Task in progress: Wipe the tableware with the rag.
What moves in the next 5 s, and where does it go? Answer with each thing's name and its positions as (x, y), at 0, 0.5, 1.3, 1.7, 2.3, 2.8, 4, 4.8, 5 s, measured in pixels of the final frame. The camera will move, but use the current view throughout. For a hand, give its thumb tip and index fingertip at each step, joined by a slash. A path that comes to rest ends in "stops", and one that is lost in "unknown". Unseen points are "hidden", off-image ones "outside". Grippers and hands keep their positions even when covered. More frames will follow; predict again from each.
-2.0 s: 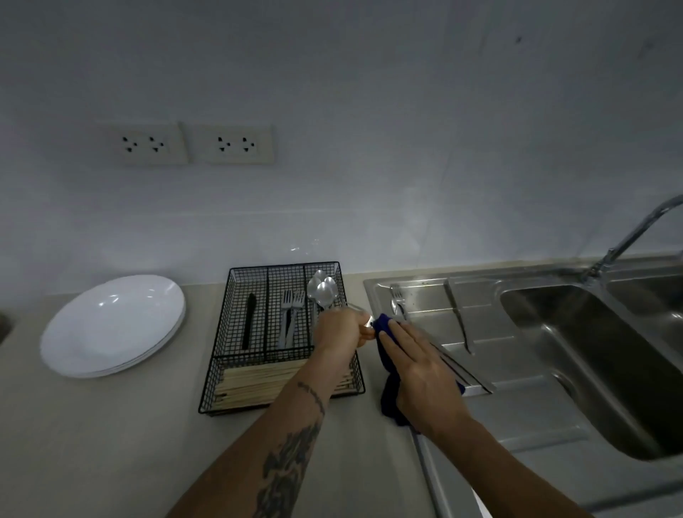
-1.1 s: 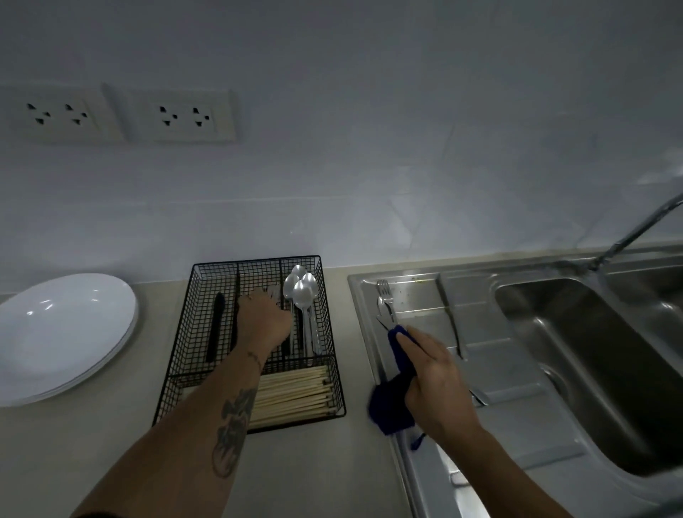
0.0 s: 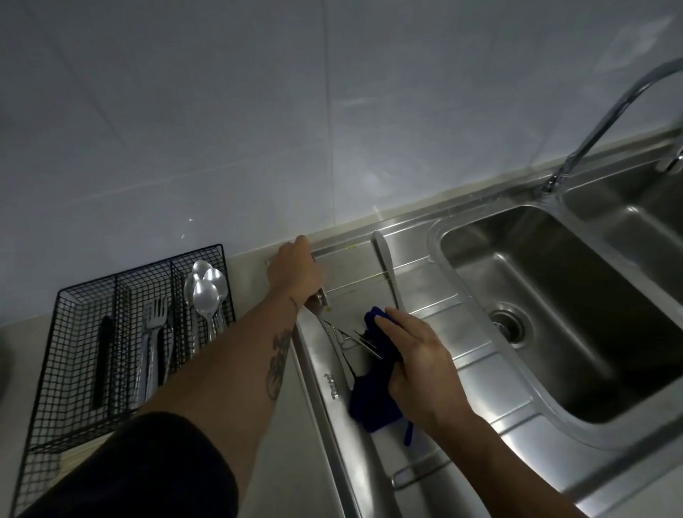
blue rag: (374, 379) (374, 380) (331, 379) (353, 436) (371, 461) (384, 454) (432, 460) (366, 449) (326, 449)
steel fork: (321, 298) (326, 286) (301, 320) (301, 364) (332, 379) (325, 367) (384, 417) (317, 422) (292, 409)
left hand: (309, 268)/(308, 254) (296, 252)/(301, 252) (291, 320)/(292, 307) (271, 351)/(268, 350) (312, 345)/(313, 353) (283, 320)/(288, 335) (345, 422)/(347, 456) (293, 434)/(317, 440) (271, 426)/(294, 418)
right hand: (404, 368)/(383, 320) (406, 372)/(382, 325) (349, 391)/(325, 328) (374, 429)/(350, 370) (379, 471)/(366, 393) (394, 456)/(383, 394) (462, 448)/(444, 391) (373, 470)/(357, 404) (347, 464)/(323, 402)

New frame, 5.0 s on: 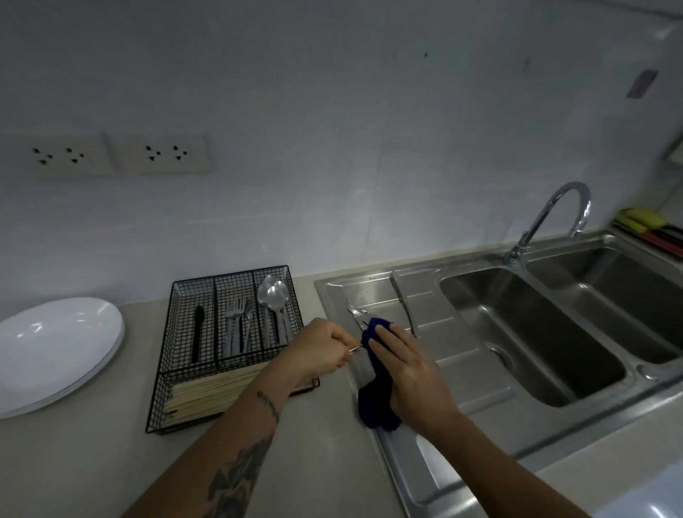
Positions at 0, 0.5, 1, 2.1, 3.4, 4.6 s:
blue rag: (375, 379) (353, 351) (339, 359) (437, 379) (443, 388) (475, 342)
steel fork: (355, 347) (256, 331) (244, 317) hidden hidden hidden
steel table knife: (365, 342) (365, 342) (365, 342) (354, 337) (335, 347) (404, 336)
left hand: (344, 354)/(358, 351) (257, 320)/(267, 320) (249, 328)/(253, 325) (389, 348)/(387, 354) (355, 366)/(346, 352) (372, 356)/(387, 351)
right hand: (386, 393)/(375, 345) (362, 356)/(346, 322) (352, 374)/(341, 333) (434, 396)/(441, 358) (451, 396)/(438, 370) (473, 352)/(479, 312)

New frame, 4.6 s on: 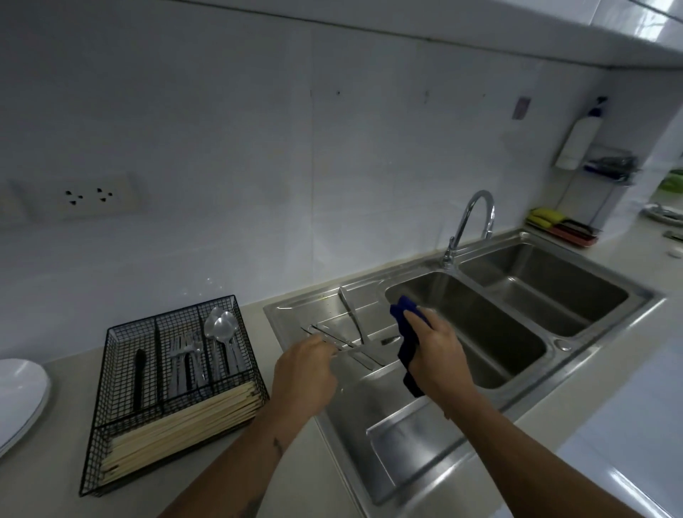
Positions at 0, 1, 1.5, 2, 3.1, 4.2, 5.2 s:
blue rag: (407, 340) (434, 345) (444, 334) (393, 352) (345, 366) (270, 348) (316, 367)
steel table knife: (352, 347) (419, 355) (413, 359) (355, 336) (281, 346) (139, 354) (148, 373)
left hand: (315, 368)/(330, 361) (419, 353)/(426, 360) (414, 364)/(421, 357) (364, 341)/(368, 334) (295, 340)/(297, 346) (136, 364)/(149, 365) (209, 344)/(218, 330)
right hand: (406, 349)/(407, 312) (444, 371)/(429, 337) (459, 372)/(444, 331) (403, 386)/(389, 336) (350, 396)/(335, 350) (296, 382)/(271, 344) (332, 389)/(309, 350)

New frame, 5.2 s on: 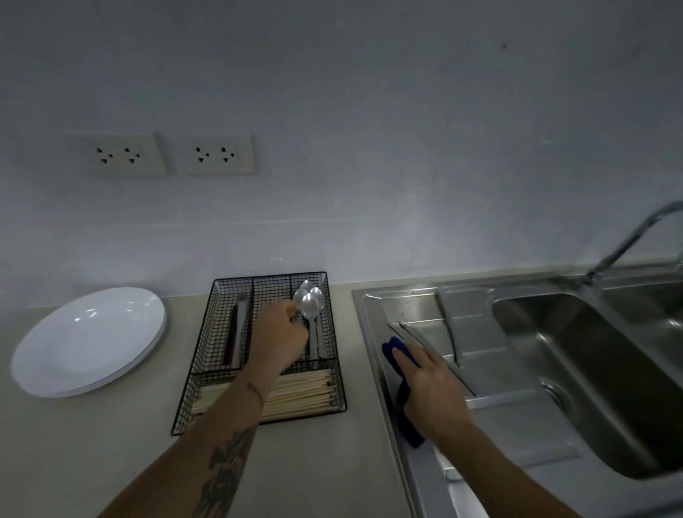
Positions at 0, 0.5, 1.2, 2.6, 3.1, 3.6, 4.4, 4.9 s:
blue rag: (399, 379) (496, 419) (512, 423) (489, 385) (495, 368) (486, 394) (480, 410) (469, 408)
steel table knife: (416, 347) (416, 347) (422, 354) (438, 371) (453, 380) (458, 384) (447, 348) (417, 358)
left hand: (295, 325)/(306, 312) (434, 373)/(433, 384) (422, 368)/(408, 364) (409, 371)/(425, 364) (420, 374)/(429, 389) (446, 377)/(448, 386) (449, 362)/(449, 356) (428, 365)/(438, 359)
right hand: (414, 410)/(394, 357) (515, 427)/(493, 374) (521, 430)/(495, 382) (496, 408)/(485, 351) (495, 422)/(488, 362) (487, 417)/(478, 367) (492, 413)/(477, 353) (461, 435)/(468, 369)

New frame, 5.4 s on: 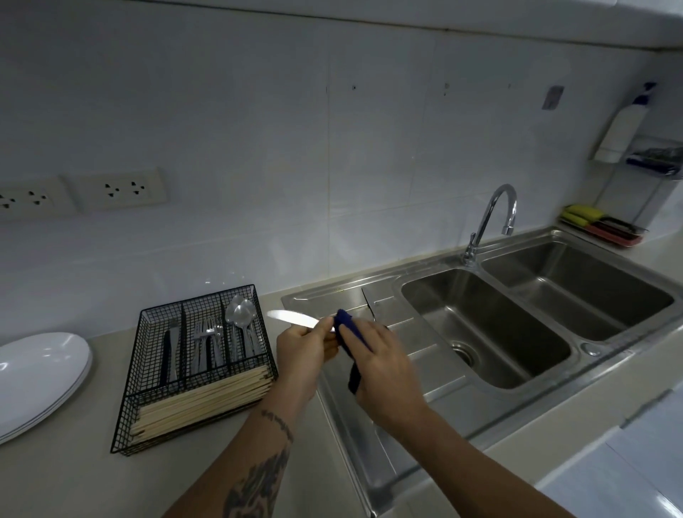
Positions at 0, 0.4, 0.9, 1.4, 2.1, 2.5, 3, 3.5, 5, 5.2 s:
blue rag: (348, 342) (331, 344) (320, 339) (316, 356) (349, 350) (402, 366) (427, 370) (426, 371) (396, 321) (366, 340)
steel table knife: (317, 325) (279, 329) (189, 345) (163, 344) (164, 352) stops
steel table knife: (369, 305) (369, 305) (369, 305) (369, 305) (369, 305) (369, 305) (369, 305) (380, 309) (349, 322) (356, 319)
left hand: (331, 320)/(334, 327) (298, 324)/(303, 333) (185, 325)/(200, 332) (167, 336)/(170, 346) (201, 346)/(196, 341) (334, 340)/(338, 329) (387, 324)/(379, 329) (381, 332)/(369, 326) (323, 325)/(336, 322) (335, 323)/(342, 330)
right hand: (358, 372)/(342, 323) (349, 390)/(324, 338) (346, 379)/(322, 339) (325, 376)/(307, 341) (362, 376)/(347, 338) (417, 372)/(397, 334) (438, 382)/(420, 343) (430, 376)/(415, 339) (404, 326)/(390, 286) (375, 356)/(356, 315)

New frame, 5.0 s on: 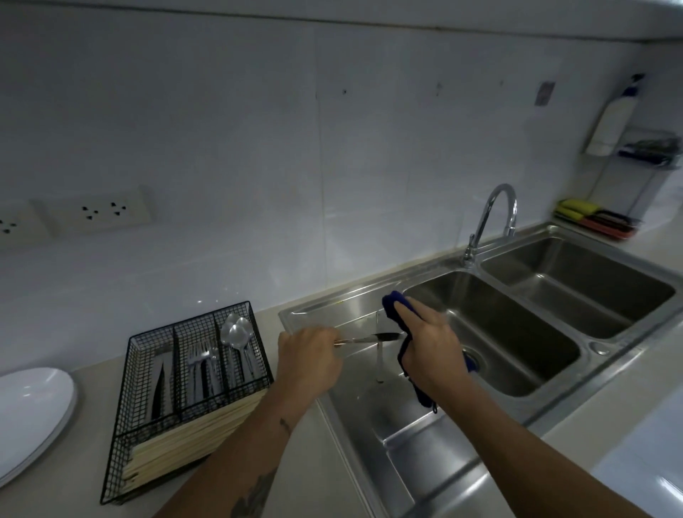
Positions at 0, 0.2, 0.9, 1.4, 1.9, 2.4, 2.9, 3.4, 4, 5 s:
blue rag: (402, 336) (371, 359) (395, 348) (368, 364) (348, 358) (373, 356) (343, 356) (307, 358) (314, 368) (381, 391)
steel table knife: (352, 341) (359, 337) (346, 345) (355, 354) (327, 316) (330, 328) (281, 336) (180, 383) (158, 370) (161, 379)
left hand: (325, 345)/(339, 341) (338, 342)/(346, 349) (326, 345)/(334, 356) (352, 355)/(358, 366) (329, 320)/(330, 320) (326, 323)/(327, 323) (281, 325)/(284, 331) (162, 341)/(184, 350) (155, 343)/(140, 353) (307, 355)/(311, 339)
right hand: (411, 341)/(393, 299) (382, 375)/(359, 332) (376, 381)/(355, 338) (381, 360)/(358, 323) (355, 372)/(343, 320) (381, 367)/(367, 325) (353, 386)/(332, 343) (330, 378)/(297, 345) (332, 397)/(309, 365) (396, 401)/(374, 360)

